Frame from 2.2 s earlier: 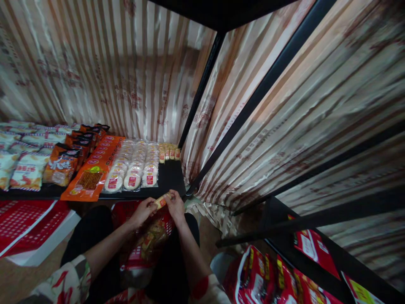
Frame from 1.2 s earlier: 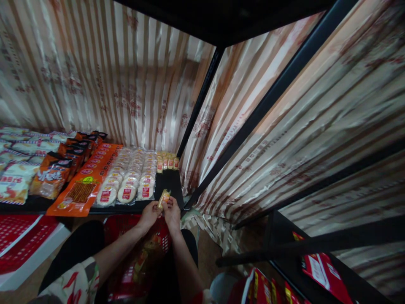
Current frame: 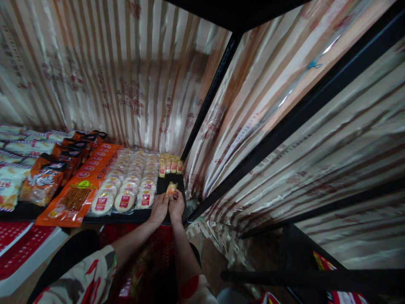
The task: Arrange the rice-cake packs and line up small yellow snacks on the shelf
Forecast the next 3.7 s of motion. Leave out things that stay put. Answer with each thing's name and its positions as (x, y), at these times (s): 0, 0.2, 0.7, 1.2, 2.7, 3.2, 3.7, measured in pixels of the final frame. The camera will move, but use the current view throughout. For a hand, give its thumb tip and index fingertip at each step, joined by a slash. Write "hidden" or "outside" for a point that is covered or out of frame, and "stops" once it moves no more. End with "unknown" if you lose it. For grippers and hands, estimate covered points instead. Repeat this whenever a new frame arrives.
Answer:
small yellow snack packet: (171, 189) (172, 187) (172, 181) (172, 177) (169, 168) stops
left hand: (165, 196)/(168, 195) (166, 194)/(169, 193) (167, 187)/(169, 187) (168, 185)/(168, 181) (175, 183)/(173, 179) (170, 179)/(169, 174) (170, 180)/(169, 174)
right hand: (172, 196)/(173, 190) (172, 194)/(174, 188) (173, 186)/(176, 181) (173, 181)/(178, 175) unknown

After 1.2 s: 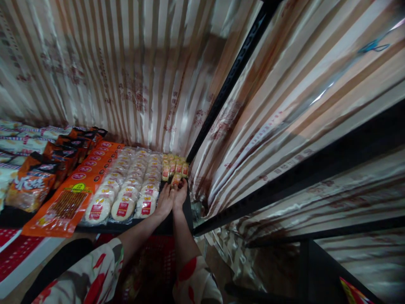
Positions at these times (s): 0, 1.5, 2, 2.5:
small yellow snack packet: (176, 181) (173, 172) stops

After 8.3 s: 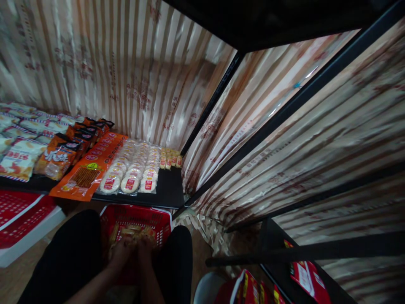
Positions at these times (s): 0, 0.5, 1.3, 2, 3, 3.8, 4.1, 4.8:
small yellow snack packet: hidden (140, 234) (151, 219) (152, 220) (155, 208) (166, 186) (169, 183) (175, 174)

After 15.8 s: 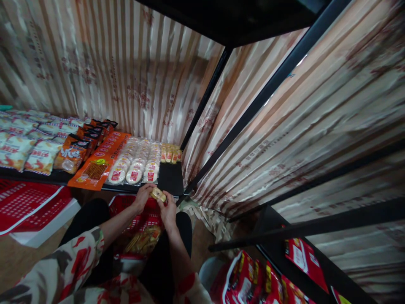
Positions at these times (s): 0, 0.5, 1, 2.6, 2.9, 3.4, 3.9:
small yellow snack packet: (158, 195) (161, 195) (157, 196) (161, 191) (165, 189) (169, 182) (171, 178)
right hand: (161, 201)/(162, 193) (163, 199)/(163, 191) (163, 197)/(161, 196) (162, 195)/(161, 193) (166, 192)/(166, 189) (171, 186)/(171, 181) (171, 183)/(172, 178)

